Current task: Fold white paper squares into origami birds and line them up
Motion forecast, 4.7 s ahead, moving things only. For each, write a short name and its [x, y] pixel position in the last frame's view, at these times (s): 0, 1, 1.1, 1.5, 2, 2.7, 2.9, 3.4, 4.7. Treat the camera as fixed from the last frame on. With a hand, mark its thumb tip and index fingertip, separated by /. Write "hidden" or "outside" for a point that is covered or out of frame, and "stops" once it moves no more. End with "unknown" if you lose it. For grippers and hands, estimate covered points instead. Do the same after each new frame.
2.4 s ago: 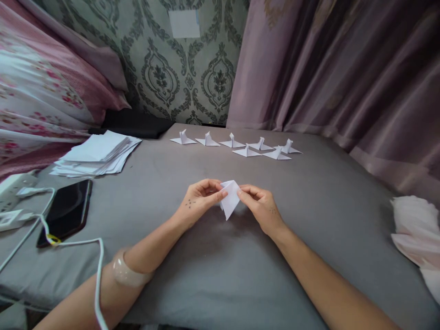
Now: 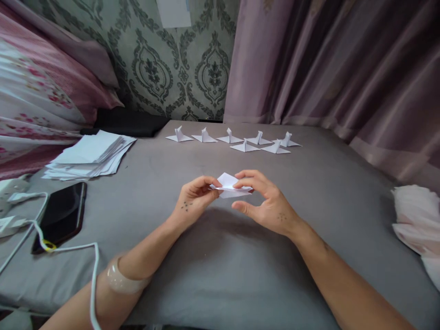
white folded origami paper: [228, 187] [231, 193] [231, 199] [228, 185] [228, 188] [227, 193] [227, 193] [226, 198] [223, 212]
left hand: [224, 192]/[220, 188] [229, 200]/[229, 192] [232, 204]/[232, 199] [224, 191]/[222, 190] [226, 196]/[226, 191] [225, 195]/[225, 193] [225, 196]/[226, 195] [229, 195]/[224, 197] [225, 188]/[223, 190]
right hand: [236, 200]/[235, 188] [241, 193]/[238, 197] [240, 198]/[235, 202] [231, 197]/[238, 190] [233, 196]/[233, 196] [232, 197]/[231, 197] [233, 197]/[231, 197] [231, 198]/[229, 200] [227, 190]/[227, 194]

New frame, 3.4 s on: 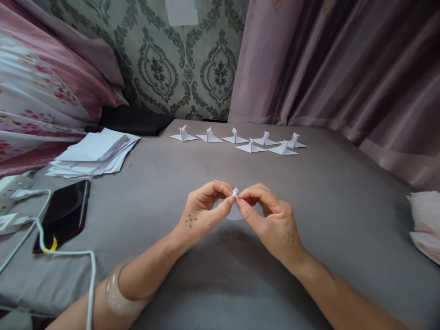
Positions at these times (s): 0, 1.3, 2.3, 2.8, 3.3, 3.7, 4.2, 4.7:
white folded origami paper: [235, 202] [230, 216] [233, 193] [232, 192] [233, 185] [233, 196] stops
left hand: [238, 199]/[233, 200] [233, 191]/[230, 193] [232, 197]/[227, 199] [238, 203]/[231, 204] [223, 183]/[224, 182] [220, 196]/[227, 193] [231, 202]/[229, 194] [228, 189]/[225, 193]
right hand: [240, 201]/[238, 203] [235, 193]/[234, 197] [236, 196]/[235, 200] [235, 193]/[235, 200] [240, 188]/[237, 187] [249, 200]/[236, 196] [241, 195]/[237, 195] [242, 188]/[242, 194]

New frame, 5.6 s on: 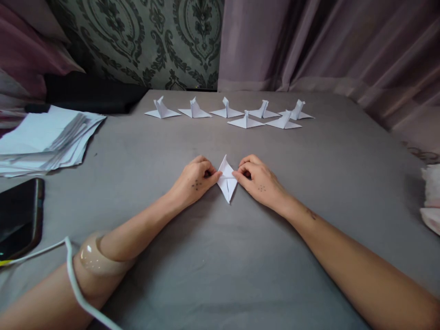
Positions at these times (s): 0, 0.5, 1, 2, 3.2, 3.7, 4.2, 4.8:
white folded origami paper: [227, 180] [227, 181] [228, 182] [225, 179] [230, 180] [229, 176] [230, 191] [229, 191]
left hand: [219, 173]/[215, 179] [220, 175]/[222, 171] [221, 180]/[228, 181] [209, 184]/[218, 183] [226, 171]/[226, 173] [228, 174]/[222, 164] [219, 186]/[222, 185] [218, 187]/[218, 189]
right hand: [235, 172]/[240, 180] [235, 173]/[241, 175] [240, 175]/[230, 173] [242, 185]/[225, 183] [250, 176]/[257, 154] [237, 177]/[248, 156] [239, 184]/[233, 185] [241, 185]/[238, 190]

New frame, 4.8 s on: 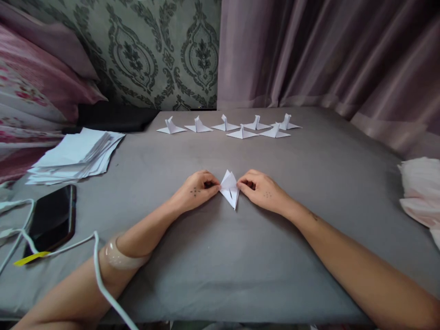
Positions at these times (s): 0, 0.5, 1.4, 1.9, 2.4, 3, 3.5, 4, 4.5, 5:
white folded origami paper: [230, 190] [230, 188] [230, 190] [228, 175] [233, 174] [235, 175] [235, 179] [228, 183] [227, 177] [228, 170]
left hand: [219, 187]/[220, 189] [221, 184]/[219, 189] [222, 183]/[226, 186] [222, 175]/[218, 177] [225, 180]/[224, 179] [226, 179]/[228, 174] [226, 177]/[227, 172] [230, 181]/[226, 179] [229, 177]/[219, 161] [226, 173]/[224, 175]
right hand: [239, 184]/[237, 189] [238, 183]/[238, 188] [240, 185]/[234, 186] [250, 174]/[247, 170] [238, 176]/[237, 172] [243, 173]/[235, 172] [241, 177]/[234, 177] [235, 182]/[225, 181] [230, 179]/[226, 177] [232, 177]/[226, 179]

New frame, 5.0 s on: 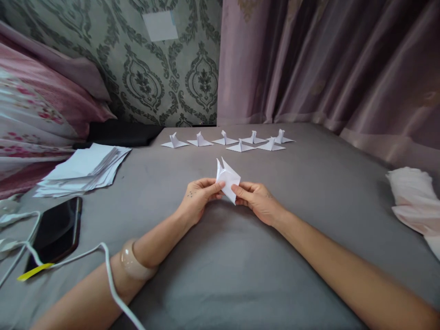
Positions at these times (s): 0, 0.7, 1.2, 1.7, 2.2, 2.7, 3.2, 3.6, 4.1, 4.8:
white folded origami paper: [228, 181] [228, 181] [218, 186] [214, 185] [219, 192] [228, 201] [231, 196] [234, 199] stops
left hand: [227, 183]/[225, 185] [225, 183]/[223, 185] [226, 182]/[223, 185] [221, 176]/[218, 181] [229, 186]/[223, 185] [239, 201]/[232, 203] [236, 194]/[234, 197] [235, 194]/[230, 189] [233, 193]/[230, 194] [238, 195]/[235, 193]
right hand: [232, 187]/[226, 189] [227, 189]/[228, 194] [223, 201]/[221, 202] [226, 189]/[223, 199] [231, 189]/[233, 188] [229, 194]/[231, 194] [236, 187]/[237, 173] [237, 186]/[235, 181] [234, 184]/[232, 184] [235, 182]/[235, 187]

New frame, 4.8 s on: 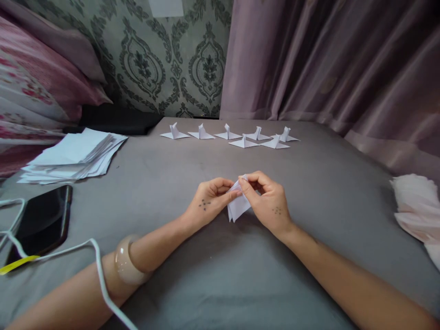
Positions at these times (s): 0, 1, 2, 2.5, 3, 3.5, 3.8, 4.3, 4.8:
white folded origami paper: [239, 199] [230, 173] [225, 173] [233, 175] [235, 177] [237, 181] [238, 182] [236, 180] [235, 186]
left hand: [244, 193]/[239, 191] [229, 175]/[229, 174] [228, 170]/[223, 165] [239, 163]/[234, 164] [242, 176]/[239, 178] [245, 184]/[244, 182] [242, 183]/[246, 181] [239, 182]/[242, 178] [241, 182]/[241, 181]
right hand: [241, 179]/[240, 184] [237, 177]/[239, 180] [227, 176]/[229, 180] [241, 174]/[244, 166] [246, 170]/[244, 174] [248, 170]/[246, 181] [248, 174]/[249, 184] [247, 172]/[243, 184] [244, 174]/[246, 185]

